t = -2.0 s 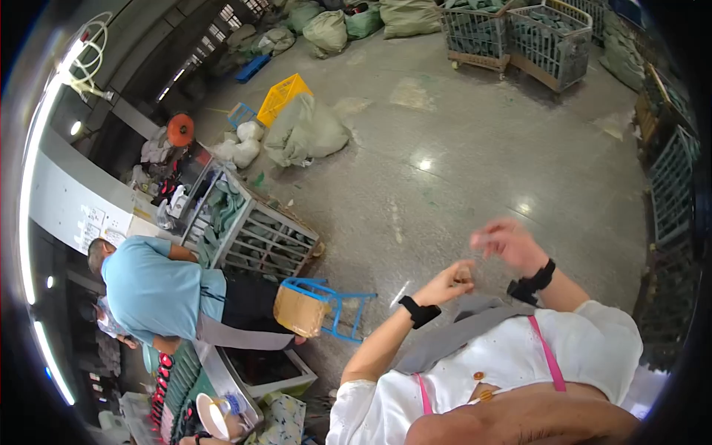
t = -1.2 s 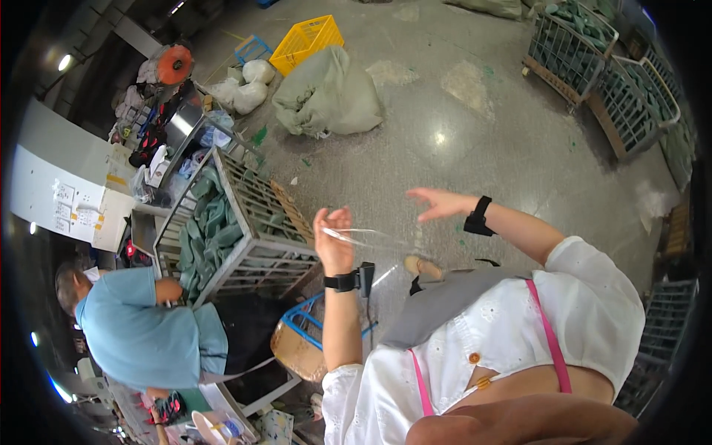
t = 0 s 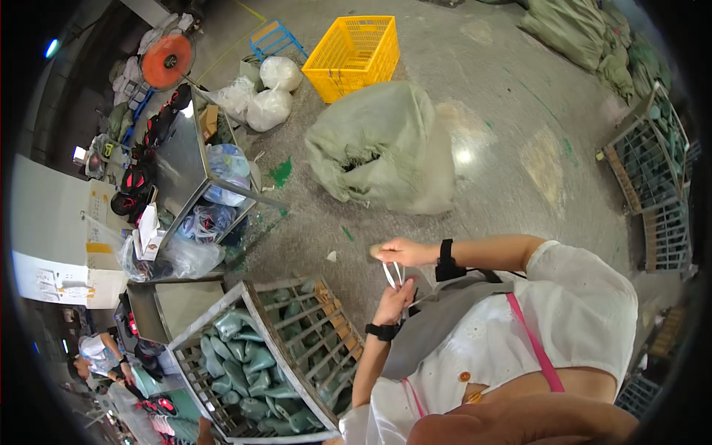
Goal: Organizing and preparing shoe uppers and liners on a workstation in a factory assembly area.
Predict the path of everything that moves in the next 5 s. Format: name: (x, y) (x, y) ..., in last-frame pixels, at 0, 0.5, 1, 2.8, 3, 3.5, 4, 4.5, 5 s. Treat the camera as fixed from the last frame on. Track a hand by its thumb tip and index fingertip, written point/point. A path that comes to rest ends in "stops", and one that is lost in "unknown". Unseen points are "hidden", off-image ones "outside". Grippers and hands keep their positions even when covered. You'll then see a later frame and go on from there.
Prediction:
white string: (393, 275) (346, 219) hidden hidden (322, 87) (285, 86) (238, 87) (206, 72) (184, 62)
green woven sack: (380, 148) (380, 148) (377, 148) (315, 104) (325, 81) stops
strung bundle of black-and-red shoe uppers: hidden hidden hidden (312, 53) (330, 65) (296, 101) (266, 62) (282, 103) (222, 47)
left hand: (410, 279)/(414, 290) (327, 214)/(333, 222) (347, 301)/(351, 310) (323, 117)/(308, 107) (333, 96)/(319, 81) (284, 104)/(278, 104) (246, 69)/(240, 70) (268, 93)/(256, 105) (175, 37)/(174, 48)
right hand: (381, 255)/(389, 262) (358, 223)/(367, 228) (378, 167)/(383, 170) (307, 62)/(307, 57) (308, 59)/(309, 52) (435, 53)/(441, 53) (324, 54)/(330, 61) (365, 117)/(370, 120) (414, 134)/(409, 128)

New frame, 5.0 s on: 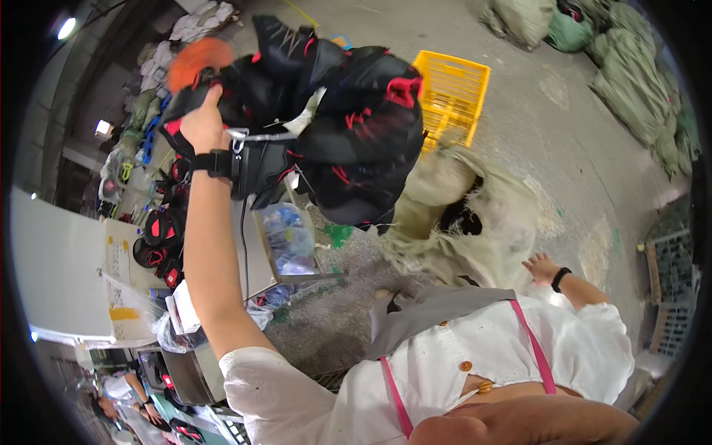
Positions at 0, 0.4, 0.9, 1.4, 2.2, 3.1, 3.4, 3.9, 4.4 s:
white string: (245, 138) (173, 167) (157, 222) hidden hidden (177, 222) (183, 224) hidden hidden
strung bundle of black-and-red shoe uppers: (317, 122) (227, 161) (189, 205) (182, 207) (201, 214) (205, 214) (212, 208) (210, 221) (217, 225)
left hand: (222, 86)/(222, 105) (154, 106)/(154, 122) (148, 180)/(149, 196) (178, 270)/(175, 267) (219, 233)/(205, 240) (177, 227)/(177, 222) (191, 206)/(191, 206) (186, 266)/(182, 266) (207, 249)/(209, 250)
right hand: (526, 273)/(521, 262) (352, 162)/(324, 176) (269, 211)/(263, 213) (231, 178)/(214, 171) (269, 150)/(274, 149) (206, 211)/(204, 210) (204, 204)/(206, 203) (205, 207)/(200, 211) (202, 238)/(203, 239)

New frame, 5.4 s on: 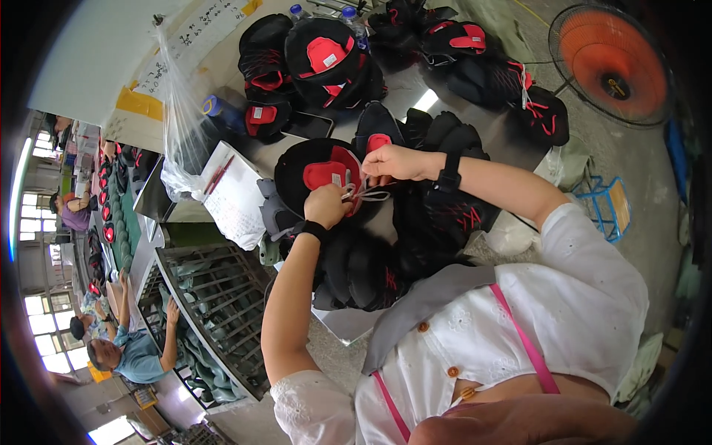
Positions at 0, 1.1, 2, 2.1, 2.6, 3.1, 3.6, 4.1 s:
white string: (349, 194) (282, 135) (304, 163) (289, 150) (276, 146) (255, 169) (214, 171) (241, 136)
strung bundle of black-and-red shoe uppers: (389, 211) (389, 205) (442, 182) (443, 182) (449, 166) (468, 162) (467, 158) (444, 125)
white binding string: (369, 191) (337, 162) (390, 108) (405, 117) (426, 99) (479, 94) (463, 43) (429, 67)
left hand: (350, 204)/(346, 199) (295, 140)/(308, 149) (310, 167)/(302, 173) (304, 154)/(299, 161) (283, 156)/(280, 162) (267, 170)/(264, 182) (230, 166)/(241, 160) (263, 138)/(262, 141)
right hand: (364, 172)/(371, 181) (369, 175)/(367, 175) (421, 103)/(427, 116) (418, 105)/(423, 119) (463, 96)/(465, 109) (502, 87)/(506, 98) (495, 50)/(494, 60) (460, 72)/(461, 79)

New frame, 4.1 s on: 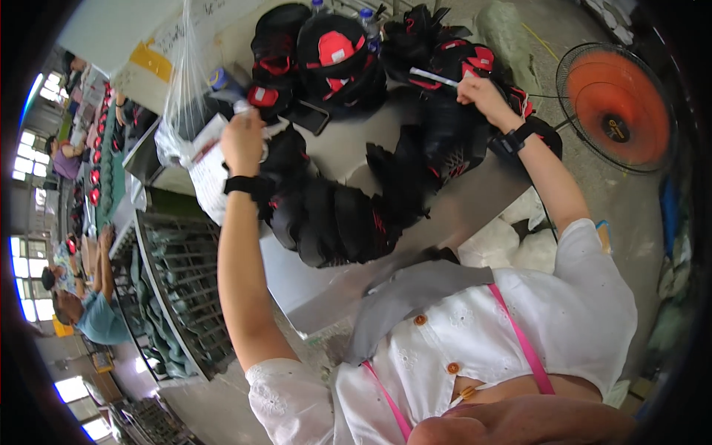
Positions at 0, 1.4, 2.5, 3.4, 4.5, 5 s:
white string: (243, 108) (353, 260) (308, 295) (305, 263) hidden (106, 172)
stack of black-and-red shoe uppers: (317, 211) (305, 221) (295, 232) (299, 233) (99, 238) (73, 137)
white binding string: (434, 78) (410, 255) stops
left hand: (263, 114)/(262, 117) (357, 280)/(352, 263) (317, 297)/(306, 294) (317, 267)/(295, 230) (152, 238)/(145, 227) (105, 157)/(85, 155)
right hand: (464, 88)/(463, 95) (394, 221)/(393, 218) (390, 159)/(388, 154) (308, 199)/(308, 169) (115, 253)/(116, 235) (77, 144)/(76, 135)

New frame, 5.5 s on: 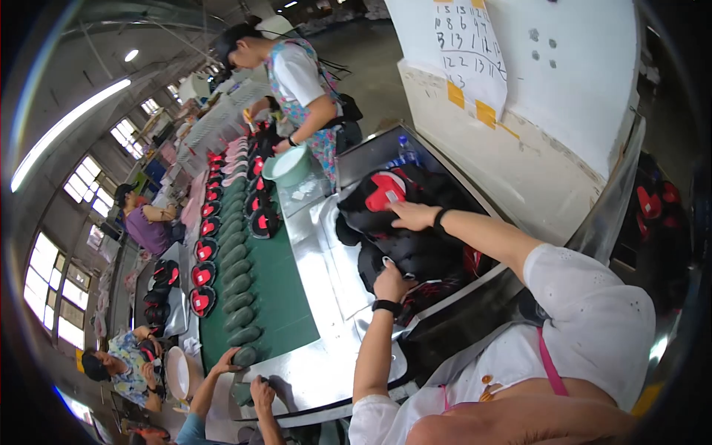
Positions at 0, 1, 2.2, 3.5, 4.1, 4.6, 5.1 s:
white string: (387, 263) (575, 214) (683, 263) hidden hidden hidden hidden
white binding string: (651, 334) (651, 334) (657, 322) hidden outside outside outside
left hand: (414, 278)/(388, 258) (574, 232)/(575, 226) (685, 265)/(681, 259) unknown
right hand: (393, 222)/(388, 202) (626, 361)/(630, 352) (652, 335)/(649, 335) unknown

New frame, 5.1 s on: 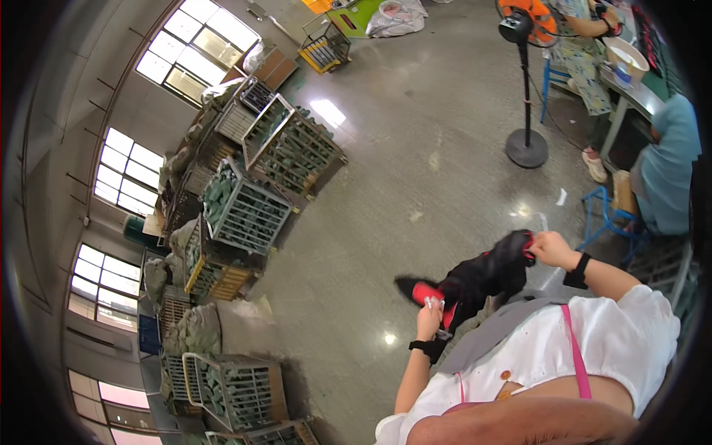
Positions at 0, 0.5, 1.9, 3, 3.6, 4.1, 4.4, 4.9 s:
white string: (434, 304) (350, 206) (442, 31) outside (513, 10) (469, 23) (470, 31) (422, 47)
strung bundle of black-and-red shoe uppers: (473, 284) (411, 165) (466, 18) outside outside hidden hidden hidden
white binding string: (543, 224) hidden hidden (567, 3) (526, 1) (445, 17) (453, 32) (432, 46)
left hand: (436, 301)/(440, 312) (361, 201)/(367, 208) (446, 31)/(447, 36) outside (513, 9)/(513, 11) (465, 22)/(466, 26) (474, 33)/(471, 30) (420, 43)/(416, 51)
right hand: (533, 250)/(536, 251) (456, 158)/(459, 159) (469, 9)/(469, 12) (557, 1)/(559, 4) outside (421, 10)/(426, 10) (442, 33)/(441, 35) (431, 49)/(439, 54)

